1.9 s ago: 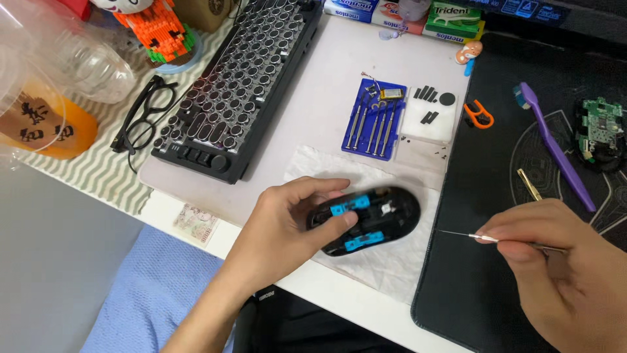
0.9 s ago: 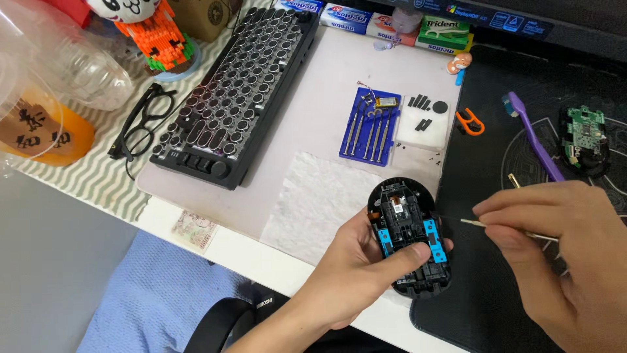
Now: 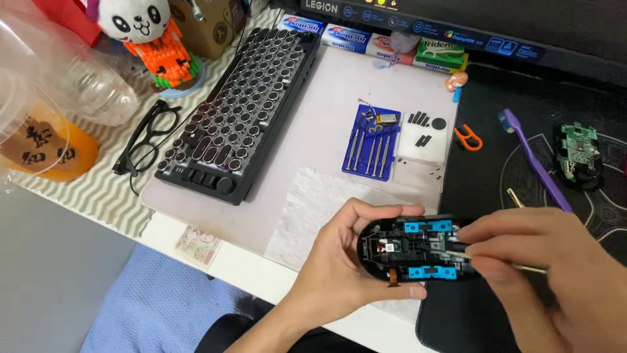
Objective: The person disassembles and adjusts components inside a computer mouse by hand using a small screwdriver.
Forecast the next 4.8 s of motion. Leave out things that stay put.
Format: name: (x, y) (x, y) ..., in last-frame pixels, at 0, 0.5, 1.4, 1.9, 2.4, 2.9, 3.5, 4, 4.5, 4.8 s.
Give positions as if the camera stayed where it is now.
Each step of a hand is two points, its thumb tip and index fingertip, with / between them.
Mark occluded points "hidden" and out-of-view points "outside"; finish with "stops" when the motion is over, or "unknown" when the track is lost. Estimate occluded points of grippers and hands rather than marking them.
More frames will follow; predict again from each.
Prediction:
small silver precision screwdriver: (485, 261) (443, 242) (437, 238) (438, 236) stops
left hand: (420, 296)/(398, 221) (413, 285)/(391, 217) stops
right hand: (490, 254)/(474, 247) (434, 241)/(432, 236) (422, 238)/(420, 229) (422, 237)/(421, 229) (420, 235)/(421, 229) (419, 233)/(421, 228) (416, 230)/(422, 228) stops

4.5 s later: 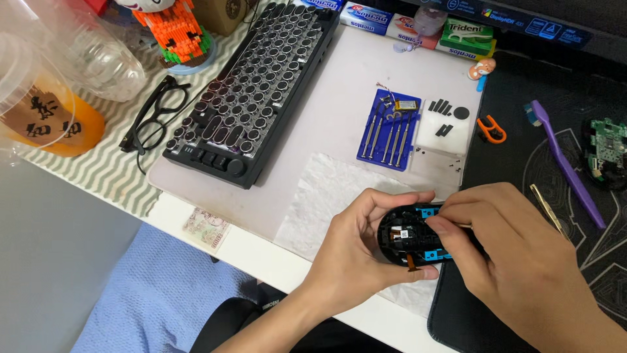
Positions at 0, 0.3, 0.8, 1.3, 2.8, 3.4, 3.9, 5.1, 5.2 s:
right hand: (435, 221)/(442, 219) (434, 220)/(443, 221) (434, 219)/(443, 222) (431, 219)/(441, 222) (431, 216)/(441, 221) (431, 216)/(441, 219) (431, 216)/(441, 220) (416, 224)/(435, 225) (415, 220)/(445, 229)

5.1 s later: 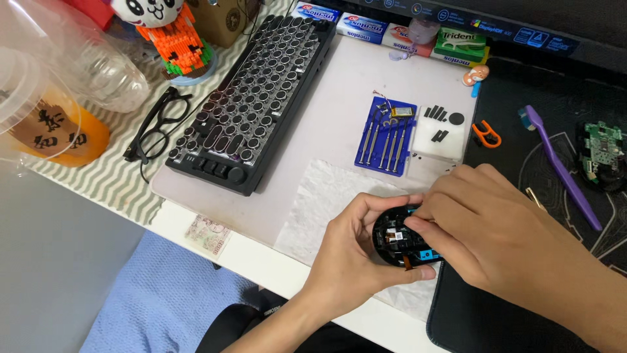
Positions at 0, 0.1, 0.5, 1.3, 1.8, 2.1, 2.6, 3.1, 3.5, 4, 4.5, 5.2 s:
black mouse top shell with blue inner parts: (421, 234) (423, 235) (421, 234) (421, 235) (423, 236) (425, 236) (424, 237) (422, 222) (408, 214) (347, 193) (366, 209) (368, 219)
small silver precision screwdriver: hidden hidden (423, 212) (423, 218) hidden hidden hidden (530, 175) (487, 162) (496, 164) (490, 149) (461, 160)
left hand: (431, 276)/(406, 210) (432, 276)/(407, 210) (432, 275)/(407, 206) (435, 276)/(409, 206) (436, 278)/(411, 209) (438, 275)/(410, 208) (438, 280)/(413, 208) (429, 260)/(393, 203) (423, 249)/(382, 184) (324, 191)/(360, 165) (333, 175)/(384, 173) (332, 175)/(382, 180)
right hand: (411, 228)/(430, 228) (410, 224)/(439, 233) (409, 224)/(424, 218) (413, 230)/(421, 224) (408, 224)/(440, 232) (412, 220)/(425, 218) (404, 220)/(438, 229) (493, 176)/(506, 187) (493, 167)/(474, 164) (499, 165)/(495, 152) (497, 151)/(506, 158) (458, 167)/(477, 177)

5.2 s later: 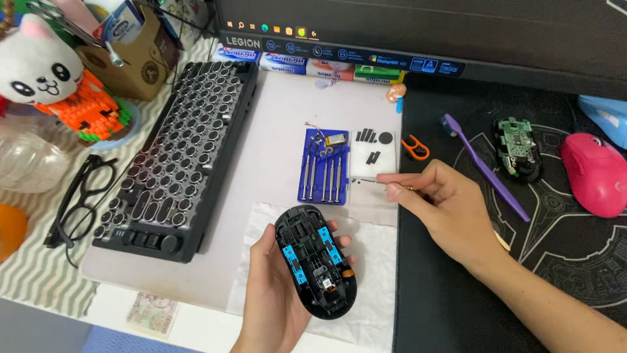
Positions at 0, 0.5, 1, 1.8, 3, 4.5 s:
black mouse top shell with blue inner parts: (315, 262) (318, 262) (318, 263) (318, 264) (314, 279) (325, 280)
small silver precision screwdriver: (392, 184) (388, 182) (388, 189) (391, 190) (392, 214) (382, 237)
tiny black screw: hidden hidden hidden (360, 192) (361, 231) hidden
left hand: (270, 225)/(324, 217) (274, 225)/(332, 219) (275, 225)/(332, 222) (275, 226)/(332, 224) (306, 245)/(342, 232) (313, 250)/(337, 226)
right hand: (391, 192)/(409, 198) (394, 190)/(412, 197) (391, 194)/(412, 201) (396, 191)/(413, 197) (404, 206)/(415, 208) (378, 239)/(391, 233)

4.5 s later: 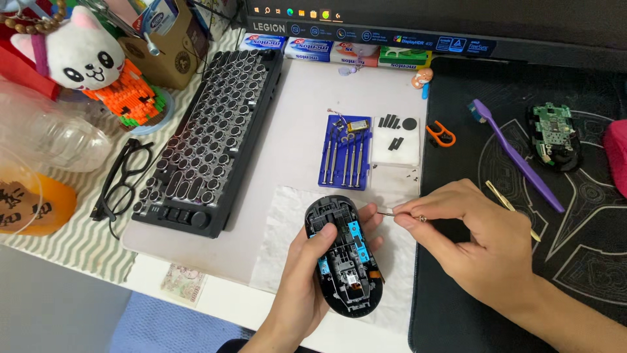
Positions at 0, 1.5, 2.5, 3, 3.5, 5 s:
black mouse top shell with blue inner parts: (344, 256) (327, 248) (304, 329) (302, 313) (294, 246) (301, 247)
small silver precision screwdriver: (402, 216) (410, 201) (410, 204) (409, 207) (402, 212) (396, 213)
left hand: (333, 226)/(357, 206) (360, 264)/(325, 223) outside/(295, 319) outside/(284, 309) (259, 209)/(322, 206) (269, 208)/(328, 210)
right hand: (398, 218)/(412, 212) (410, 203)/(422, 193) (409, 205)/(422, 192) (407, 207)/(419, 195) (401, 212)/(409, 202) (397, 211)/(405, 203)

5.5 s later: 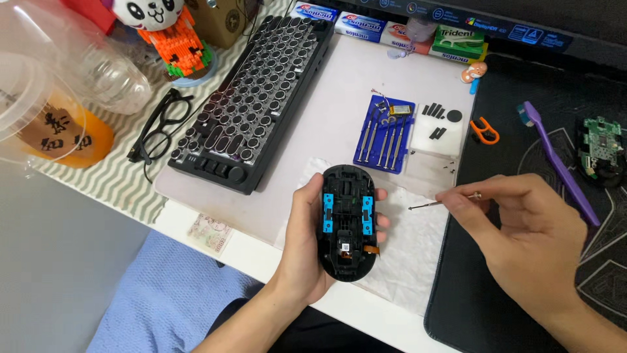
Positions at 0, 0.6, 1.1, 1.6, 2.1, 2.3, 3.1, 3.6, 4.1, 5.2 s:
black mouse top shell with blue inner parts: (348, 224) (357, 232) (358, 232) (360, 233) (361, 235) (360, 234) (374, 243) (389, 263) stops
small silver precision screwdriver: (446, 201) (446, 205) (447, 208) (441, 213) (435, 221) (436, 219) (458, 234) (421, 255) (419, 247) (415, 246)
left hand: (319, 175)/(381, 194) (334, 183)/(389, 197) (336, 187)/(393, 198) (341, 189)/(395, 199) (344, 190)/(394, 200) (344, 190)/(392, 199) (347, 199)/(409, 218) (378, 224)/(421, 237) (381, 233)/(417, 230) (382, 234)/(418, 234)
right hand: (449, 201)/(466, 193) (455, 204)/(475, 196) (452, 206)/(472, 201) (439, 210)/(453, 207) (431, 219)/(440, 219) (434, 217)/(446, 215) (453, 233)/(474, 221) (413, 253)/(430, 239) (410, 249)/(428, 232) (403, 246)/(416, 237)

